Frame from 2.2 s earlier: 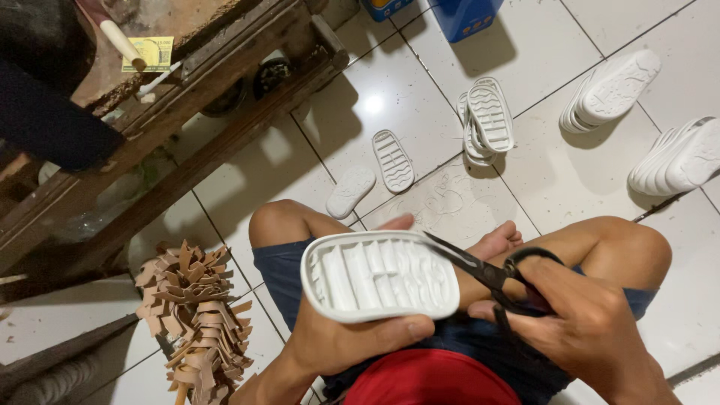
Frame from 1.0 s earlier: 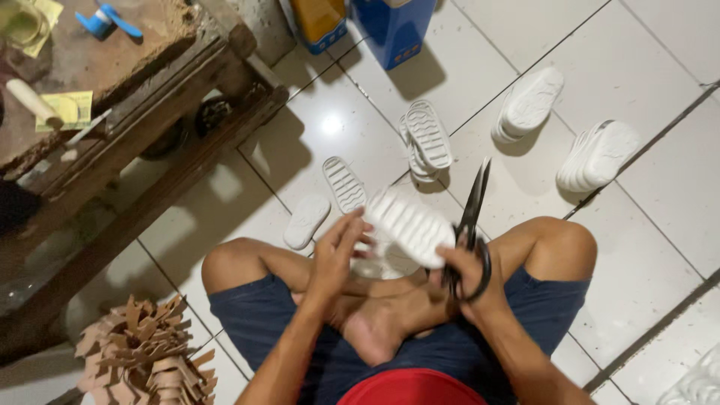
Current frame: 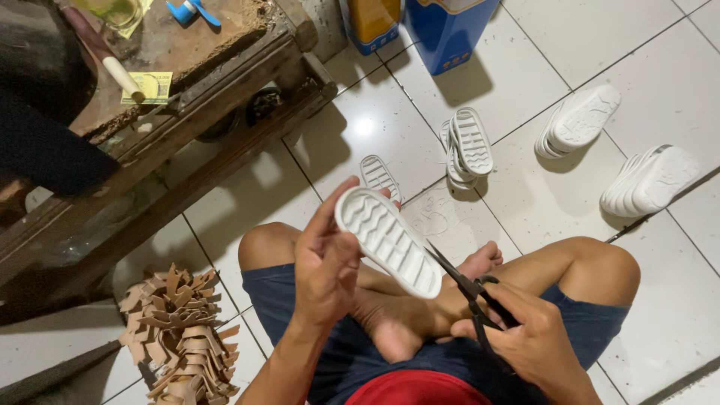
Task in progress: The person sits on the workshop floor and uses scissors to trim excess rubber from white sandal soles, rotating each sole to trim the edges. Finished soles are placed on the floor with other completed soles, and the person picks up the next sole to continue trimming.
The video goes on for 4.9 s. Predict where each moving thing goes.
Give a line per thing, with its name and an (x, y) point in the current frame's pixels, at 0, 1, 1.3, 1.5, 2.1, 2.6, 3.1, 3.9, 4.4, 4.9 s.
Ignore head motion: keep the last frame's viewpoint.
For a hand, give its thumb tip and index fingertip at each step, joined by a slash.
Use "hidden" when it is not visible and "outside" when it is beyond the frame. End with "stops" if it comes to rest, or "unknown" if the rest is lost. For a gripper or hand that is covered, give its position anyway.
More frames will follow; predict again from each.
black scissors: (472, 292) (450, 275) (452, 270) (452, 274) (455, 283) (462, 290) (470, 287) (475, 250) (480, 304) (453, 292)
white sandal sole: (389, 242) (396, 269) (387, 292) (379, 305) (381, 331) (368, 333) (396, 313) (400, 301) (359, 278) (393, 287)
left hand: (351, 238)/(355, 181) (364, 263)/(368, 209) (359, 267)/(378, 223) (349, 270)/(383, 237) (358, 270)/(404, 296) (366, 257)/(390, 314) (369, 253)/(415, 293) (439, 341)/(424, 267) (403, 343)/(376, 239) (420, 357)/(421, 299)
right hand: (459, 329)/(481, 298) (455, 293)/(468, 278) (449, 287)/(473, 280) (440, 305)/(468, 293) (444, 313)/(478, 296) (465, 317)/(499, 313) (463, 308)/(496, 291) (453, 288)/(457, 286) (470, 344)/(496, 323) (460, 320)/(477, 307)

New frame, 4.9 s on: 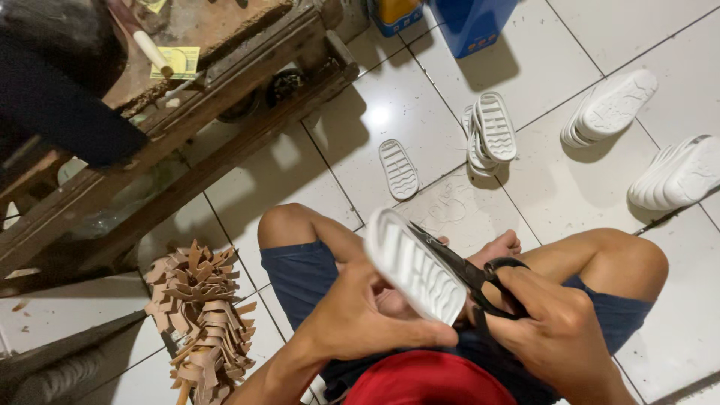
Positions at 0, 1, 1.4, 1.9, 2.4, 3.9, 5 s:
black scissors: (474, 278) (491, 282) (474, 283) (473, 281) (486, 268) (486, 246) (499, 287)
white sandal sole: (415, 268) (417, 279) (431, 288) (422, 291) (424, 312) (390, 303) (368, 284)
left hand: (440, 338)/(442, 282) (382, 255)/(391, 206) (396, 270)/(392, 218) (385, 274)/(387, 220) (380, 251)/(416, 227) (440, 269)/(456, 261) (433, 302)/(394, 215)
right hand: (479, 306)/(497, 293) (475, 314)/(487, 278) (483, 306)/(501, 288) (481, 313)/(497, 301) (486, 290)/(517, 280) (460, 284)/(451, 272) (486, 332)/(506, 301)

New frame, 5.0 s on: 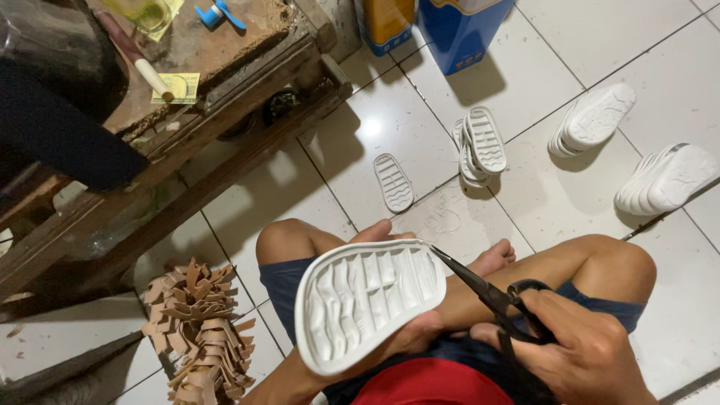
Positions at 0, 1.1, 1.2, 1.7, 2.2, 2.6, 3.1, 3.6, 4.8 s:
black scissors: (495, 298) (482, 283) (501, 263) (492, 226) (490, 239) (488, 291) (472, 281) (478, 280) (493, 281)
white sandal sole: (369, 301) (420, 267) (439, 252) (489, 135) stops
white sandal sole: (393, 182) (393, 182) (393, 182) (403, 180) (443, 241) (411, 248) (424, 274) (419, 291) (374, 316)
left hand: (432, 316)/(391, 233) (432, 274)/(431, 249) (425, 253)/(420, 221) (408, 163)/(382, 135) (407, 219)/(411, 183) (363, 250)/(363, 187) (393, 264)/(388, 213) (382, 263)/(390, 217) (441, 295)/(414, 337)
right hand: (484, 343)/(502, 312) (458, 307)/(458, 309) (475, 283)/(471, 285) (473, 230)/(469, 242) (474, 260)/(469, 271) (472, 333)/(496, 299) (481, 308)/(490, 283) (485, 304)/(493, 272) (470, 308)/(475, 283)

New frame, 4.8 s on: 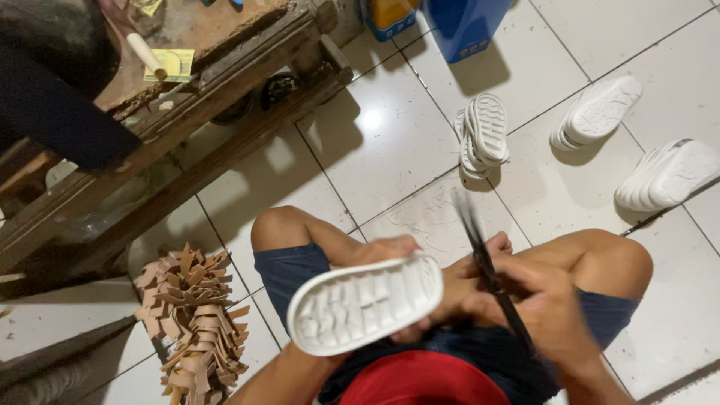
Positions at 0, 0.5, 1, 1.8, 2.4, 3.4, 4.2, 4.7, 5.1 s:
black scissors: (489, 273) (486, 287) (486, 295) (440, 286) (480, 282) (471, 278) (485, 286) (495, 289) (480, 245)
white sandal sole: (366, 304) (352, 249) (366, 257) (380, 312) (420, 268) (416, 310) (396, 302) (390, 301) (417, 301)
left hand: (436, 285)/(407, 326) (404, 289)/(377, 221) (415, 309)/(395, 249) (370, 394)/(409, 344) (380, 263)/(392, 201) (384, 278)/(404, 235) (372, 247)/(418, 264) (391, 258)/(415, 237) (441, 329)/(421, 239)
right hand: (465, 299)/(471, 274) (469, 316)/(476, 280) (475, 338)/(494, 313) (457, 314)/(471, 293) (471, 318)/(464, 297) (475, 302)/(493, 286) (470, 313)/(495, 290) (474, 305)/(478, 291) (467, 283)/(465, 283)

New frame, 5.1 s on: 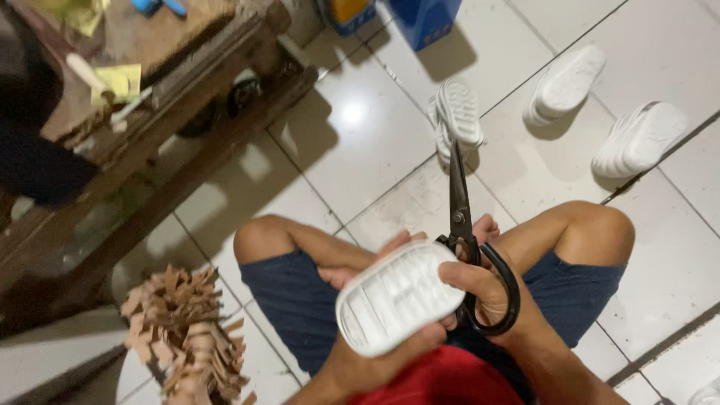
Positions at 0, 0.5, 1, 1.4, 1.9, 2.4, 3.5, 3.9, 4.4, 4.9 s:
black scissors: (461, 231) (458, 271) (472, 284) (451, 279) (410, 259) (409, 229) stops
white sandal sole: (401, 297) (361, 291) (353, 276) (396, 296) (421, 194) (460, 125) hidden hidden hidden hidden
stack of white soles: (456, 127) (456, 127) (456, 127) (456, 127) (456, 127) (458, 121) (461, 91) (448, 110) (456, 100) (409, 165)
left hand: (427, 323)/(399, 234) (399, 326)/(360, 227) (384, 324)/(370, 247) (397, 341)/(406, 284) (427, 174)/(430, 176) (471, 122)/(452, 106) (481, 145)/(446, 69) (467, 132)/(419, 74) (455, 138)/(405, 84) (422, 185)/(389, 152)
right hand: (452, 270)/(451, 271) (444, 323)/(473, 257) (455, 329)/(484, 303) (458, 308)/(479, 298) (410, 238)/(416, 225) (480, 118)/(470, 118) (446, 126)/(477, 66) (445, 155)/(449, 83) (446, 137)/(471, 64) (416, 182)/(411, 125)

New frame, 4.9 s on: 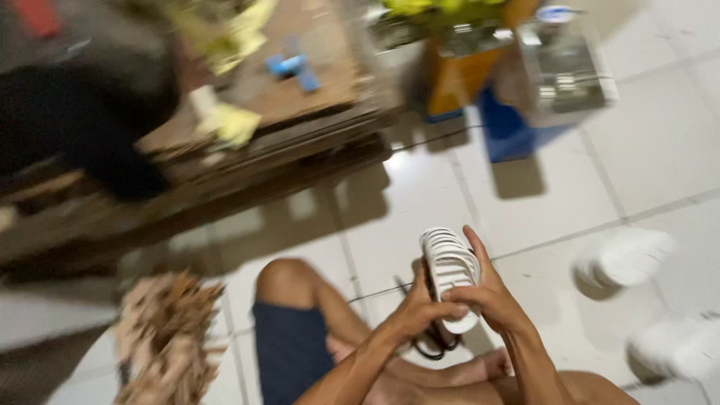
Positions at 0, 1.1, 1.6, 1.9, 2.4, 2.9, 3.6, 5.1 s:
black scissors: (425, 332) hidden (421, 311) (422, 317) (454, 338) (489, 339) (454, 321) (467, 321)
stack of white soles: (452, 276) outside hidden hidden hidden hidden hidden hidden
stack of white soles: (675, 351) (675, 351) (675, 351) (675, 351) (675, 351) (679, 345) (392, 229) (341, 220)
left hand: (461, 308)/(435, 250) outside outside (231, 303)/(227, 288) (494, 305)/(503, 284) (710, 374)/(638, 314) (391, 241)/(390, 220) (346, 228)/(330, 187)

